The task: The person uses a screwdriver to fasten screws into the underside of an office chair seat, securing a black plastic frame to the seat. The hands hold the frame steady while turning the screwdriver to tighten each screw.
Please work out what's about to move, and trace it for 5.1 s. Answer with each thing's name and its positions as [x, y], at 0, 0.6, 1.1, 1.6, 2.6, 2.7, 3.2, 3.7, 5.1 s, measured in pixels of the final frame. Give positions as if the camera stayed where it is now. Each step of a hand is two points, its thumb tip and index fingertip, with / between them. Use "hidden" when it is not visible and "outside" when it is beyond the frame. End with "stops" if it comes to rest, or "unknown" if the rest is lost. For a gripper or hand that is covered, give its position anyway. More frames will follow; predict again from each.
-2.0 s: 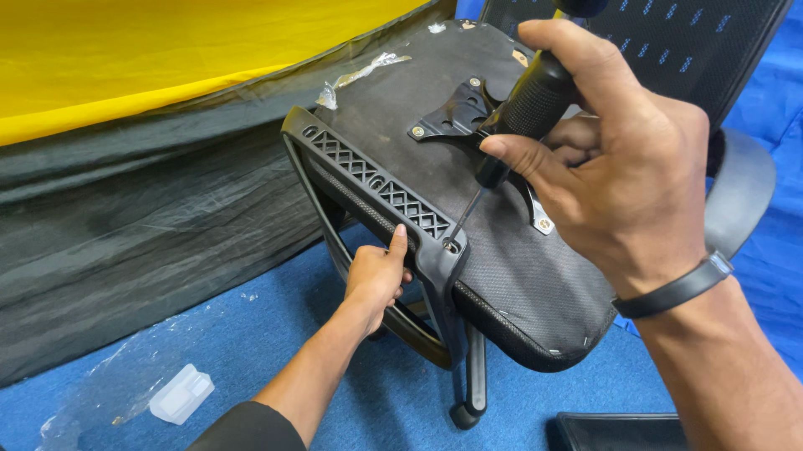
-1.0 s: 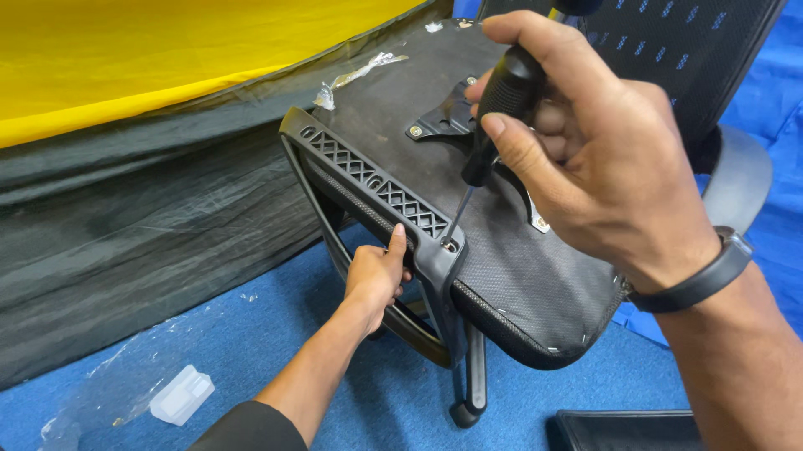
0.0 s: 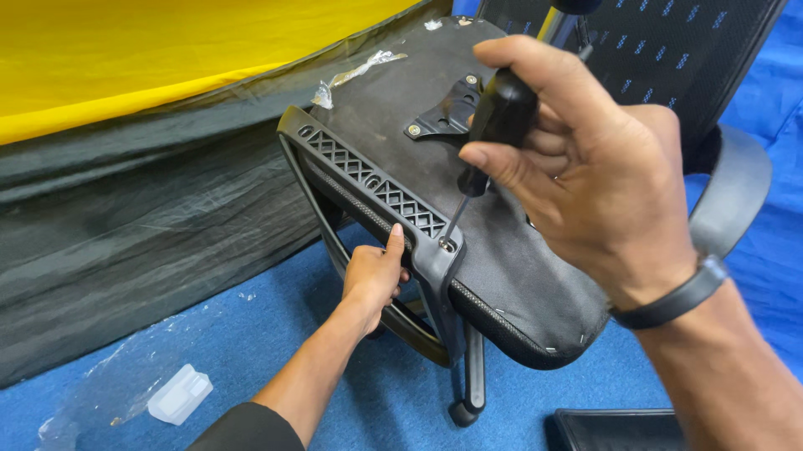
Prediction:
black-handled screwdriver: [479, 165] [498, 160] [494, 164] [537, 161] [504, 166] [505, 166] [512, 165] [514, 158] [507, 158]
left hand: [399, 227]/[403, 274] [398, 227]/[401, 277] [397, 227]/[401, 277] [396, 229]/[401, 277] [399, 228]/[403, 275] [400, 227]/[403, 276] [399, 227]/[402, 276] [400, 229]/[404, 277] [374, 230]/[389, 265]
right hand: [472, 160]/[498, 65] [492, 140]/[519, 53] [491, 142]/[518, 25] [537, 108]/[600, 48] [504, 136]/[534, 47] [508, 139]/[539, 53] [520, 129]/[556, 49] [514, 118]/[555, 36] [512, 118]/[541, 37]

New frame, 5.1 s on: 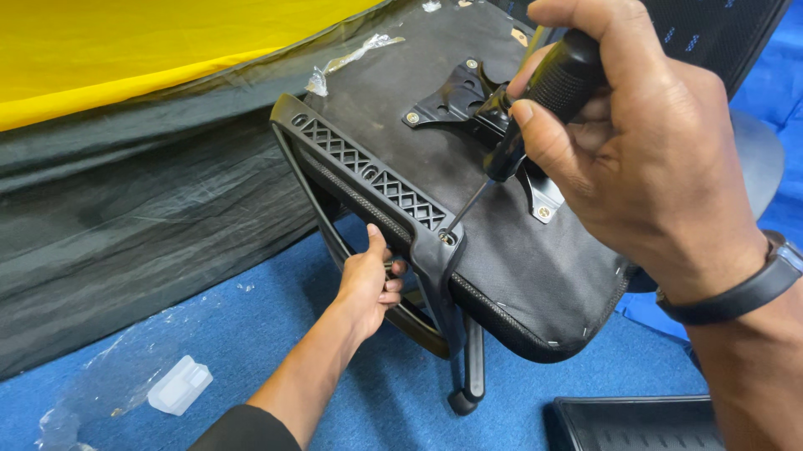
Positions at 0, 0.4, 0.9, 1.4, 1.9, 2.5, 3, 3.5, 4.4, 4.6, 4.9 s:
black-handled screwdriver: [512, 148] [487, 158] [487, 166] [523, 159] [512, 163] [517, 169] [510, 169] [506, 162] [511, 164] [513, 162] [504, 161]
right hand: [518, 105]/[551, 17] [494, 141]/[505, 54] [470, 135]/[501, 50] [533, 134]/[552, 53] [500, 124]/[547, 40] [529, 149]/[548, 70] [508, 145]/[541, 58] [503, 120]/[564, 17] [508, 112]/[550, 63] [513, 106]/[551, 47] [505, 133]/[518, 25]

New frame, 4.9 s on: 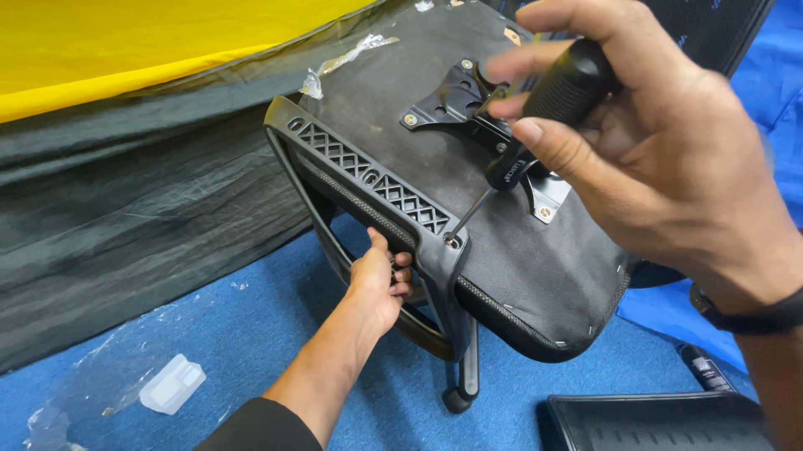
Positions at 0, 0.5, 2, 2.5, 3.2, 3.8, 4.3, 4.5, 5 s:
black-handled screwdriver: [517, 158] [527, 163] [711, 311] [540, 303] [461, 300] [466, 299] [461, 313] [501, 294] [562, 317]
black plastic armrest frame: [368, 202] [369, 200] [374, 207] [400, 221] [397, 214] stops
black office chair seat: [481, 168] [481, 168] [477, 163] [476, 158] [467, 151] stops
bunch of metal screws: [393, 268] [392, 268] [358, 261] [373, 269] [393, 287] [384, 265] [320, 226] [315, 216] [307, 207]
metal screw: hidden hidden hidden hidden hidden [414, 236] [395, 262] [449, 218] [528, 232]
metal screw: [452, 239] [451, 239] [458, 221] stops
left hand: [373, 224]/[390, 254] [372, 224]/[390, 254] [346, 210]/[373, 239] [362, 218]/[401, 259] [393, 216]/[408, 281] [386, 218]/[411, 244] [296, 172]/[319, 213] [293, 165]/[314, 203] [278, 150]/[304, 196]
right hand: [519, 129]/[536, 18] [530, 113]/[583, 49] [689, 231]/[697, 219] [485, 234]/[497, 219] [392, 269]/[396, 259] [423, 224]/[419, 218] [395, 242]/[410, 256] [461, 211]/[463, 232] [537, 224]/[528, 252]

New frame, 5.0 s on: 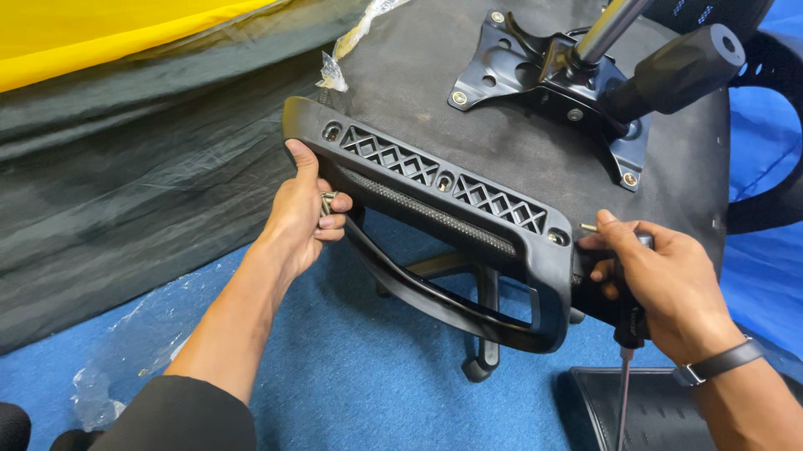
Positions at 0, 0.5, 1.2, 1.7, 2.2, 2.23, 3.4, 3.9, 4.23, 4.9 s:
black-handled screwdriver: [631, 328] [627, 334] [643, 318] [479, 218] [482, 305] [483, 310] [394, 296] [395, 296] [397, 302] [425, 318]
black plastic armrest frame: [434, 207] [430, 207] [438, 207] [457, 220] [466, 222] [467, 222] [477, 220] [476, 219] [469, 218] [459, 218]
bunch of metal screws: [326, 203] [319, 200] [320, 202] [346, 232] hidden hidden hidden hidden hidden hidden
metal screw: [588, 228] [574, 240] [576, 221] [377, 163] hidden hidden hidden hidden hidden [401, 252]
left hand: [289, 137]/[322, 189] [284, 130]/[316, 190] [288, 127]/[313, 192] [321, 156]/[339, 225] [307, 151]/[308, 189] [309, 151]/[311, 190] [354, 163]/[308, 119] [353, 157]/[310, 118] [325, 174]/[322, 221] [334, 162]/[343, 224]
right hand: [601, 220]/[587, 250] [587, 231]/[580, 258] [586, 202]/[589, 221] [389, 144]/[397, 153] [418, 232]/[415, 241] [415, 240]/[412, 248] [440, 211]/[440, 230] [438, 211]/[439, 230] [431, 209]/[432, 229] [393, 230]/[379, 242]

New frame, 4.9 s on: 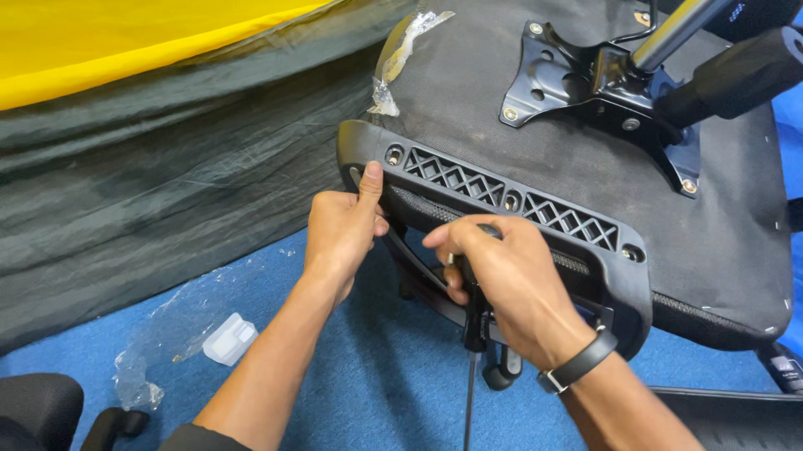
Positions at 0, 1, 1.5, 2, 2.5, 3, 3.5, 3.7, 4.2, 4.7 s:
black-handled screwdriver: [477, 326] [591, 270] [532, 200] [480, 257] [653, 149] [738, 177] [751, 172] [738, 176] [731, 179] [720, 172]
black plastic armrest frame: [502, 222] [496, 218] [501, 224] [497, 224] [506, 222] [506, 222] [503, 227] [496, 229] [488, 231] [485, 231]
bunch of metal screws: hidden hidden hidden [384, 236] [370, 262] [390, 258] [408, 257] [416, 261] [411, 265] [404, 272]
metal screw: [450, 258] [514, 201] [420, 158] [394, 201] [374, 234] [397, 246] [414, 250] [421, 255] [417, 257] [412, 258]
left hand: [376, 165]/[382, 227] [370, 164]/[380, 223] [380, 165]/[384, 225] [364, 172]/[399, 229] [375, 207]/[383, 234] [402, 227]/[423, 238] [419, 233]/[415, 249] [427, 240]/[418, 257] [426, 242]/[415, 257] [422, 242]/[407, 259]
right hand: [443, 235]/[427, 247] [529, 205]/[527, 197] [436, 152]/[442, 141] [377, 198]/[390, 201] [739, 9]/[732, 24] outside outside outside outside outside

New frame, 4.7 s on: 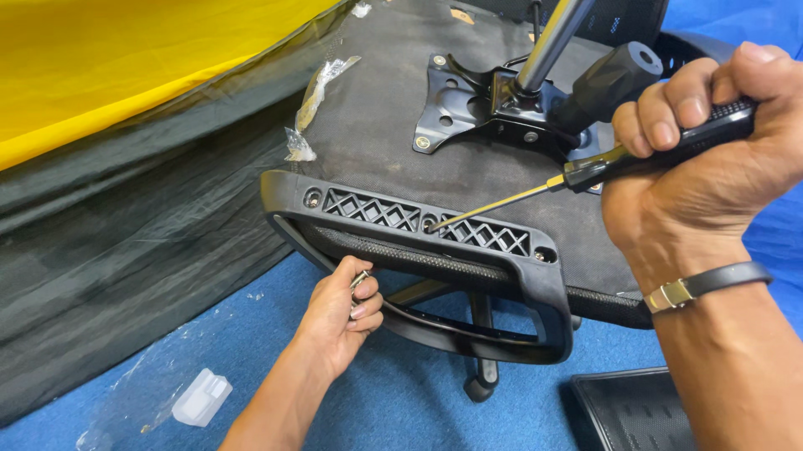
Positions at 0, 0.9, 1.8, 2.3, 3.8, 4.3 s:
black-handled screwdriver: [597, 168] [560, 144] [565, 153] [510, 122] [533, 94] [504, 246]
bunch of metal screws: [355, 293] [357, 283] [359, 280] [364, 276] [364, 274] [363, 288]
left hand: [368, 262]/[356, 280] [369, 261]/[351, 287] [371, 261]/[355, 281] [374, 258]/[353, 284] [375, 256]/[361, 275] [377, 254]/[385, 267]
right hand: [753, 71]/[722, 135] [668, 18]/[655, 63] [656, 43]/[644, 73] [501, 28]/[526, 82] outside/[549, 19] [466, 178]/[476, 197]

